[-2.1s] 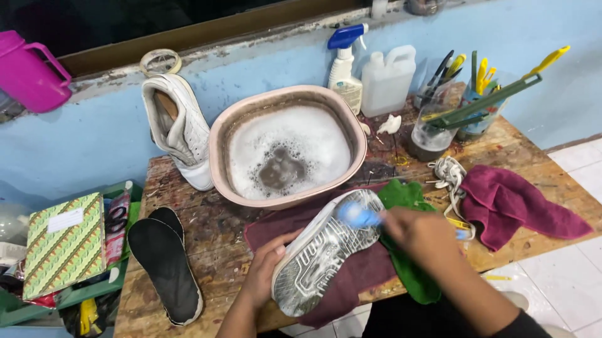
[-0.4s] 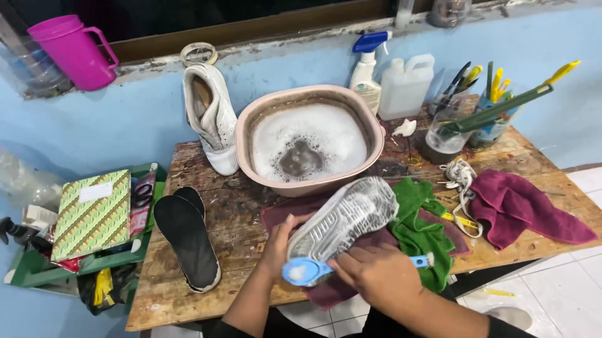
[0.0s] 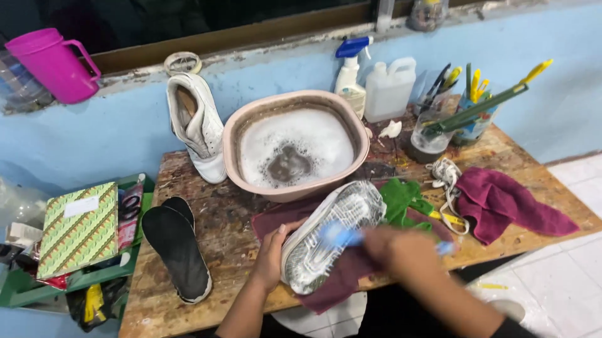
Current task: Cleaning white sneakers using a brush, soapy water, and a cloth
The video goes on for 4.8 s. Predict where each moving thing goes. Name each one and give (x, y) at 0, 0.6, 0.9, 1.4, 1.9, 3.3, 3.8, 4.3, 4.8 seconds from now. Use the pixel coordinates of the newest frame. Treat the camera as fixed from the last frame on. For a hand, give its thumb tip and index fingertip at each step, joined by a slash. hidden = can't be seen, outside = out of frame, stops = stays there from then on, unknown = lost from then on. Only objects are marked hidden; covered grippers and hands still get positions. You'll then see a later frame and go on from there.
white sneaker: (331, 237) (345, 231) (344, 231) (340, 237) (339, 232) (360, 232) (364, 229) (363, 195) (331, 212)
blue scrub brush: (378, 240) (379, 246) (390, 226) (404, 199) (393, 205) (424, 180) (422, 164) (456, 180) (397, 188)
left hand: (285, 227)/(308, 224) (319, 261)/(325, 227) (318, 268)/(327, 229) (310, 274)/(327, 228) (304, 271)/(327, 229) (384, 240)/(356, 190) (378, 236)/(360, 205) (365, 231)/(340, 174) (337, 240)/(309, 188)
right hand: (370, 238)/(378, 236) (365, 239)/(382, 247) (378, 221)/(394, 227) (384, 204)/(399, 210) (370, 216)/(380, 217) (412, 177)/(410, 178) (407, 165)/(423, 175) (462, 184)/(459, 199) (396, 199)/(386, 172)

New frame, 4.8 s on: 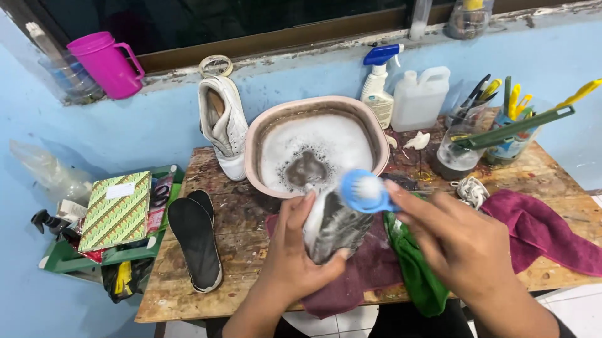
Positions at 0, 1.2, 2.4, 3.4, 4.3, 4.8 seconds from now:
white sneaker: (334, 225) (332, 226) (310, 240) (278, 239) (264, 242) (266, 246)
blue scrub brush: (404, 208) (398, 222) (379, 259) (354, 260) (360, 247) (357, 257)
left hand: (339, 253)/(313, 201) (352, 244)/(316, 192) (286, 263)/(285, 234) (246, 254)/(219, 237) (215, 264)/(193, 253) (218, 273)/(194, 259)
right hand: (403, 220)/(393, 192) (396, 235)/(383, 201) (381, 268)/(377, 238) (349, 281)/(321, 258) (369, 260)/(329, 253) (365, 267)/(330, 259)

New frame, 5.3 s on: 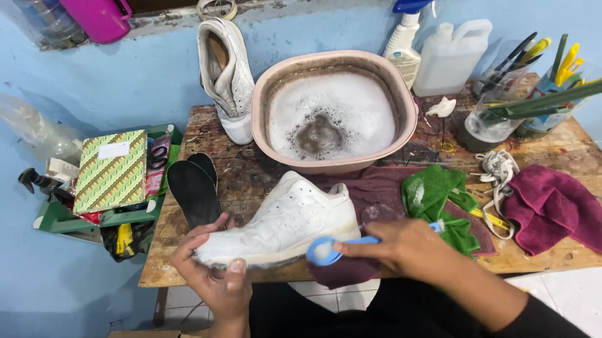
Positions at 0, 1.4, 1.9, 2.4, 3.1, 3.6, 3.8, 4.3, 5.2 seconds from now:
white sneaker: (285, 225) (301, 274) (318, 192) (365, 55) (436, 35) (385, 47) (367, 40) (329, 51) (271, 32)
blue scrub brush: (372, 241) (438, 190) (452, 201) (435, 198) stops
left hand: (234, 258)/(204, 240) outside/(186, 335) (251, 268)/(201, 225) (271, 148)/(226, 91) (311, 141)/(318, 130) (312, 55)/(309, 64) (304, 33)/(288, 65) (339, 14)/(335, 32) outside
right hand: (375, 251)/(341, 244) (426, 198)/(427, 184) (446, 196)/(446, 182) (463, 68)/(433, 15) (483, 54)/outside (417, 50)/outside (394, 36)/outside (347, 36)/outside (327, 124)/(342, 132)

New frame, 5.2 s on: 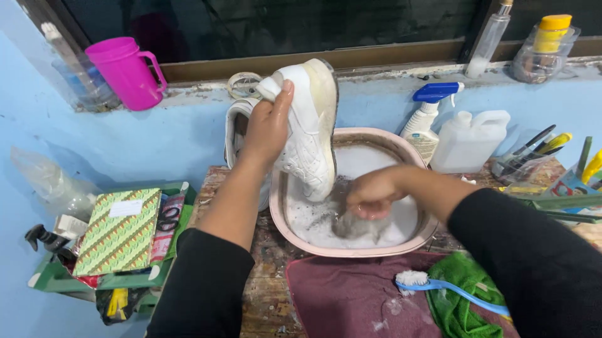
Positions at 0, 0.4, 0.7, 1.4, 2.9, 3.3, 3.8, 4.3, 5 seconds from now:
white sneaker: (306, 130) (319, 140) (318, 133) (322, 114) (308, 128) (298, 135) (310, 140) (308, 133) (317, 142)
left hand: (290, 89)/(301, 98) (311, 85)/(295, 119) (305, 79)/(290, 113) (300, 56)/(314, 93) (287, 72)/(295, 78) (254, 78)/(272, 80) (275, 72)/(298, 78) (269, 68)/(285, 78) (293, 78)/(308, 90)
right hand: (350, 207)/(365, 217) (346, 65)/(338, 91) (366, 125)/(368, 154) (351, 152)/(349, 171) (372, 146)/(370, 161) (357, 213)/(370, 223) (353, 47)/(352, 81) (335, 214)/(343, 206) (348, 49)/(342, 82)

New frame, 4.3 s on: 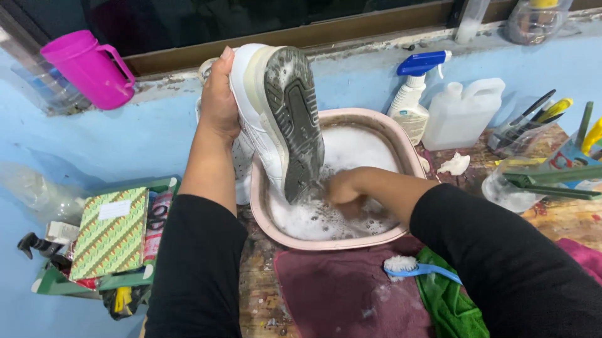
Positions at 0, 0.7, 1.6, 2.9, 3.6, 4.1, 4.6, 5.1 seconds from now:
white sneaker: (279, 120) (290, 129) (298, 128) (293, 116) (274, 103) (283, 109) (277, 123) (272, 139)
left hand: (228, 53)/(247, 62) (255, 61)/(275, 74) (281, 74)/(267, 104) (239, 55)/(266, 59) (204, 51)/(238, 45) (217, 58)/(246, 51) (206, 57)/(245, 55) (236, 53)/(267, 58)
right hand: (319, 202)/(330, 192) (301, 25)/(302, 63) (339, 81)/(354, 115) (314, 36)/(308, 63) (348, 217)/(358, 219) (300, 26)/(293, 56) (343, 210)/(350, 213) (318, 84)/(327, 113)

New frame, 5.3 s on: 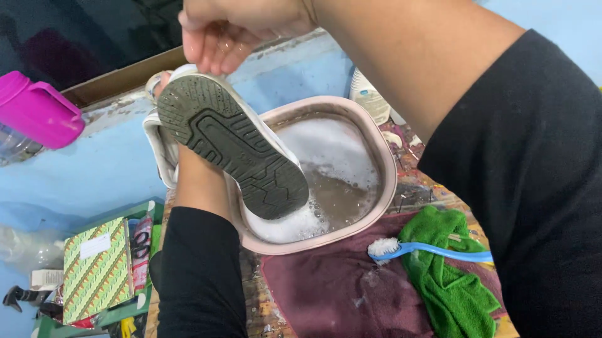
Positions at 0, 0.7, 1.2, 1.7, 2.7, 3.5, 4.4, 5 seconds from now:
white sneaker: (233, 143) (255, 118) (230, 129) (226, 110) (231, 116) (245, 136) (246, 129) (247, 141)
left hand: (195, 91)/(222, 91) (205, 126)/(225, 130) (208, 118)/(224, 126) (186, 35)/(207, 61) (221, 110)/(200, 66) (228, 119)/(216, 97) (253, 162)/(225, 126) (247, 192)/(219, 143)
right hand: (185, 24)/(198, 61) (336, 188)/(348, 195) (238, 53)/(245, 80) (323, 166)/(320, 175) (318, 167)/(308, 145) (319, 184)/(303, 173) (322, 171)/(315, 176) (323, 179)/(313, 157)

